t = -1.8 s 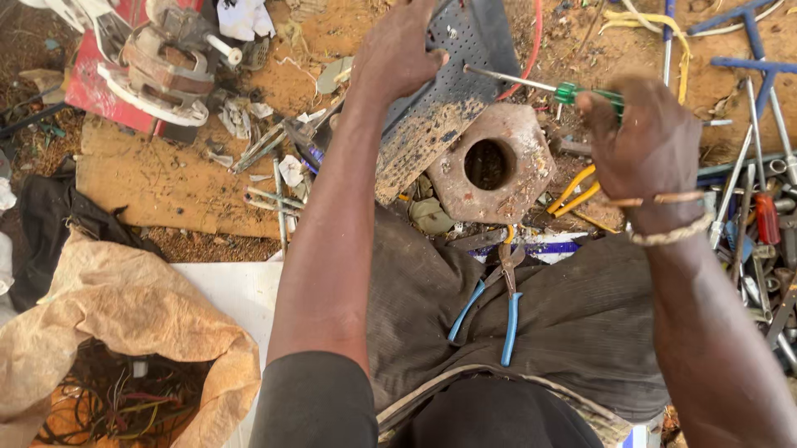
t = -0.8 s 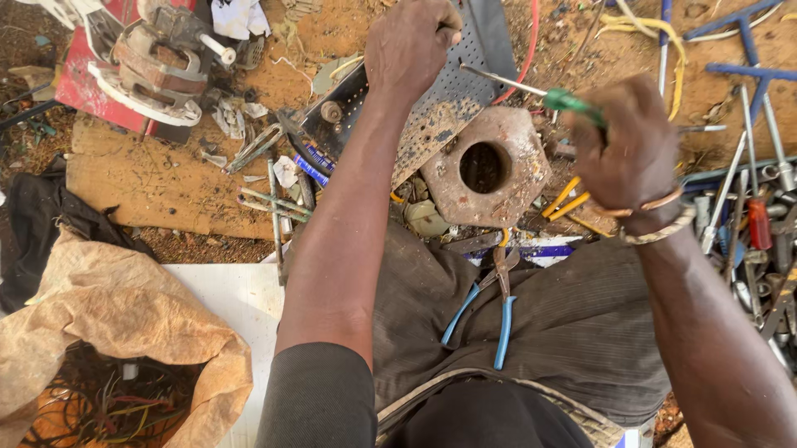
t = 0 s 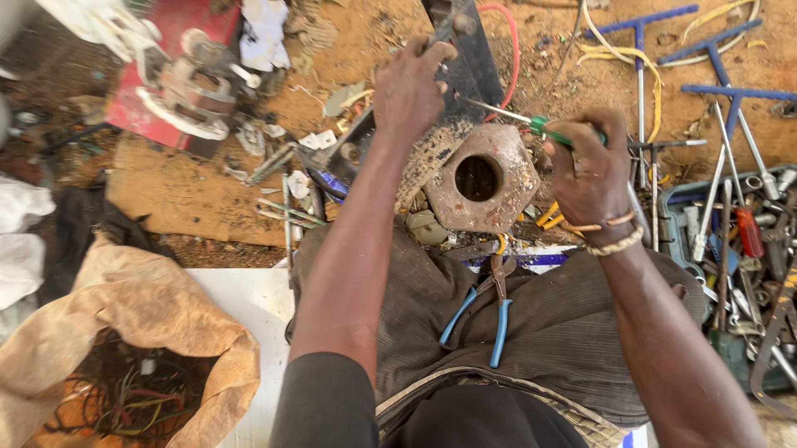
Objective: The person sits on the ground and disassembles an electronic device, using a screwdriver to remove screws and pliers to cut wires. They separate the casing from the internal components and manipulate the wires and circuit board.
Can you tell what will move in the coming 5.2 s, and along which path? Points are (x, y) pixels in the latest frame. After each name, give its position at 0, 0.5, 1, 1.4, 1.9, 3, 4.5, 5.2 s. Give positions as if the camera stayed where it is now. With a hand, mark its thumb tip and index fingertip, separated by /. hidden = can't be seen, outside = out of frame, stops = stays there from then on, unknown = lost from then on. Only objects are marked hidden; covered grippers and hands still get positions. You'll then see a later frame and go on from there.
green-handled screwdriver: (533, 122) (526, 115) (519, 106) (517, 101) (521, 109) (519, 105) (586, 203) (573, 192)
black perforated metal electronic device with wires: (428, 115) (420, 115) (421, 112) (420, 112) (422, 114) (422, 116) (409, 108) (384, 102)
left hand: (439, 83)/(449, 59) (454, 87)/(446, 48) (454, 83)/(448, 49) (454, 82)/(448, 51) (457, 82)/(449, 50) (453, 78)/(449, 50) (431, 53)/(428, 47) (414, 41)/(401, 34)
right hand: (556, 135)/(560, 133) (548, 129)/(570, 123) (544, 126)/(562, 117) (538, 113)/(558, 111) (547, 118)/(567, 118) (539, 124)/(556, 116) (606, 217)/(618, 214) (592, 211)/(602, 207)

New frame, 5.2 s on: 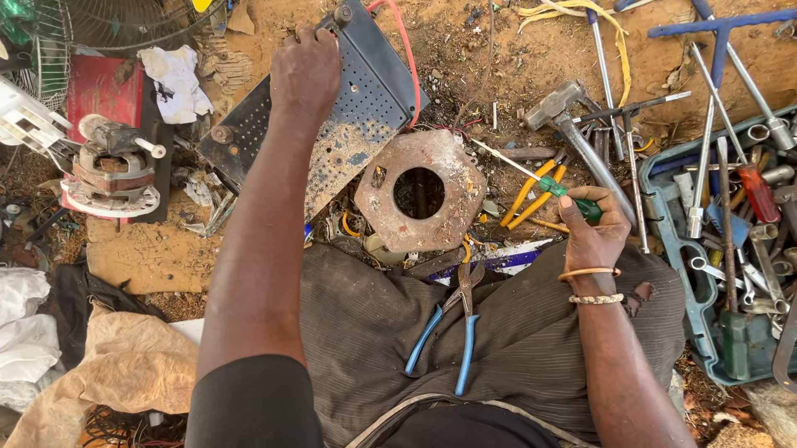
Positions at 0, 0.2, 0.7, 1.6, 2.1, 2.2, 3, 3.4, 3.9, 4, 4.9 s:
green-handled screwdriver: (539, 180) (541, 180) (540, 180) (542, 180) (545, 179) (545, 179) (556, 170) (572, 166) (569, 175) (567, 177) (563, 162)
black perforated metal electronic device with wires: (320, 122) (320, 120) (317, 122) (314, 124) (313, 122) (311, 121) (298, 96) (298, 96) (305, 87) (308, 83) (308, 144)
left hand: (332, 51)/(317, 47) (336, 53)/(318, 38) (338, 47)/(317, 33) (327, 51)/(314, 45) (332, 47)/(309, 62) (327, 49)/(308, 56) (165, 365)/(157, 366) (157, 358)/(141, 357) (302, 65)/(270, 43) (312, 36)/(271, 18) (339, 127)/(293, 115)
right hand: (562, 199)/(574, 192) (564, 200)/(575, 193) (562, 199)/(574, 193) (563, 200)/(574, 194) (567, 199)/(577, 193) (567, 198)/(577, 192) (581, 185)/(596, 180) (596, 179)/(608, 175) (599, 189)/(611, 184) (596, 193)/(607, 187) (596, 190)/(585, 182)

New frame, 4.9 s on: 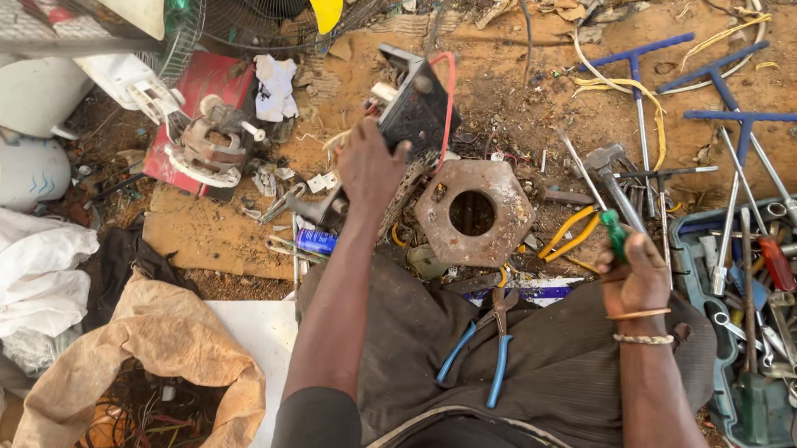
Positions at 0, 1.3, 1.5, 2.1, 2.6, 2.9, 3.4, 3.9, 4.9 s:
green-handled screwdriver: (603, 208) (492, 170) (483, 170) (478, 171) (478, 171) (478, 170) (481, 167) (502, 169) (471, 168)
left hand: (407, 147)/(370, 130) (433, 147)/(381, 97) (422, 149)/(372, 92) (422, 140)/(372, 89) (419, 144)/(373, 90) (417, 144)/(373, 91) (420, 143)/(378, 94) (426, 147)/(404, 101) (409, 126)/(381, 86)
right hand: (632, 236)/(621, 228) (509, 179)/(512, 174) (499, 178)/(502, 172) (490, 186)/(499, 173) (490, 190)/(499, 172) (491, 190)/(499, 173) (494, 186)/(498, 166) (520, 169)/(511, 168) (484, 179)/(483, 167)

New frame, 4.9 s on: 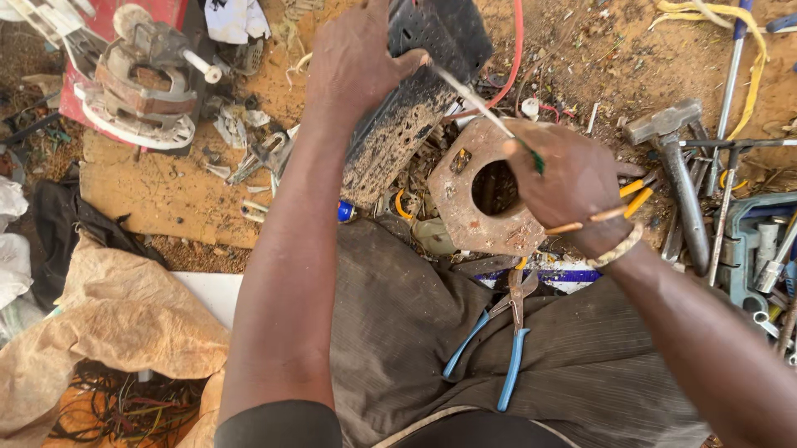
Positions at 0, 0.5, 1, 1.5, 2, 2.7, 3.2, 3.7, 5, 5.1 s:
green-handled screwdriver: (503, 128) (516, 169) (504, 132) (497, 119) (513, 94) (518, 105) (513, 93) (524, 101) (521, 94) (522, 111)
left hand: (424, 62)/outside (420, 50)/outside (424, 81)/outside (431, 77)/outside (436, 77)/outside (439, 80)/outside (436, 73)/outside (442, 73)/outside stops
right hand: (521, 146)/(519, 128) (517, 185)/(523, 163) (507, 150)/(510, 127) (508, 147)/(507, 130) (531, 116)/(521, 105) (532, 118)/(524, 98) (531, 112)/(524, 86) (534, 113)/(529, 95) (536, 111)/(536, 93) (529, 122)/(530, 103)

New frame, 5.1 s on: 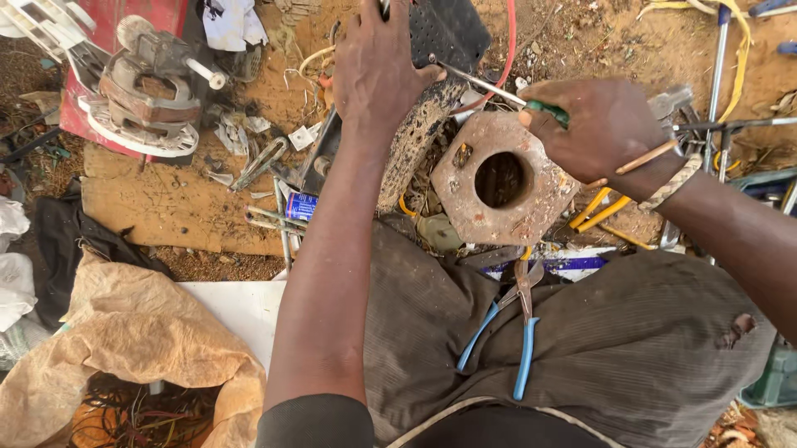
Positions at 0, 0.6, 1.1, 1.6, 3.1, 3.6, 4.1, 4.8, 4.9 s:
green-handled screwdriver: (521, 103) (514, 111) (517, 109) (527, 97) (537, 92) (538, 88) (561, 84) (641, 175) (634, 211)
left hand: (441, 72)/outside (439, 71)/outside (440, 71)/outside (440, 72)/outside (441, 75)/outside (438, 75)/outside (437, 79)/outside (421, 45)/(383, 5) (420, 40)/(391, 6)
right hand: (529, 114)/(527, 95) (519, 119)/(520, 106) (531, 116)/(523, 109) (531, 104)/(530, 76) (564, 92)/(592, 100) (559, 98)/(590, 89) (587, 98)/(600, 91) (603, 193)/(601, 207) (599, 222)/(595, 235)

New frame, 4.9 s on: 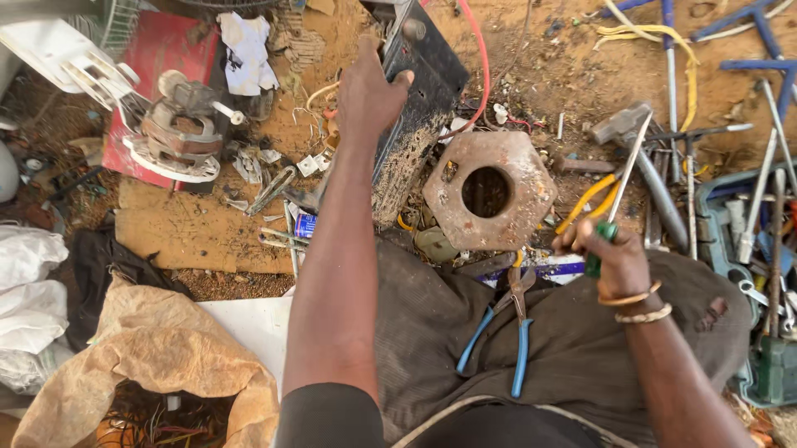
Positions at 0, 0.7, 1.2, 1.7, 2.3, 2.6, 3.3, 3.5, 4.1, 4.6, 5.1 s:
green-handled screwdriver: (613, 214) (581, 204) (558, 110) (437, 32) (468, 95) (548, 124) (546, 198) (560, 159) (513, 290) (618, 212) (665, 233)
black perforated metal electronic device with wires: (396, 118) (401, 151) (419, 148) (410, 151) (401, 174) (407, 169) (376, 169) (386, 169) (377, 171) (385, 159) (385, 170)
left hand: (408, 78)/(382, 52) (462, 149)/(452, 111) (461, 111)/(449, 125) (474, 131)/(451, 140) (493, 167)/(463, 127) (468, 174)/(460, 125) (423, 194)/(421, 166) (475, 148)/(445, 125) (442, 157)/(415, 164) (386, 145)/(382, 153) (403, 163)/(393, 177)
right hand: (583, 227)/(580, 240) (557, 214)/(554, 228) (535, 121)/(539, 132) (440, 51)/(450, 42) (469, 107)/(473, 76) (559, 122)/(552, 104) (530, 200)/(539, 166) (544, 173)/(550, 146) (500, 288)/(500, 275) (590, 225)/(601, 211) (461, 218)/(462, 169)

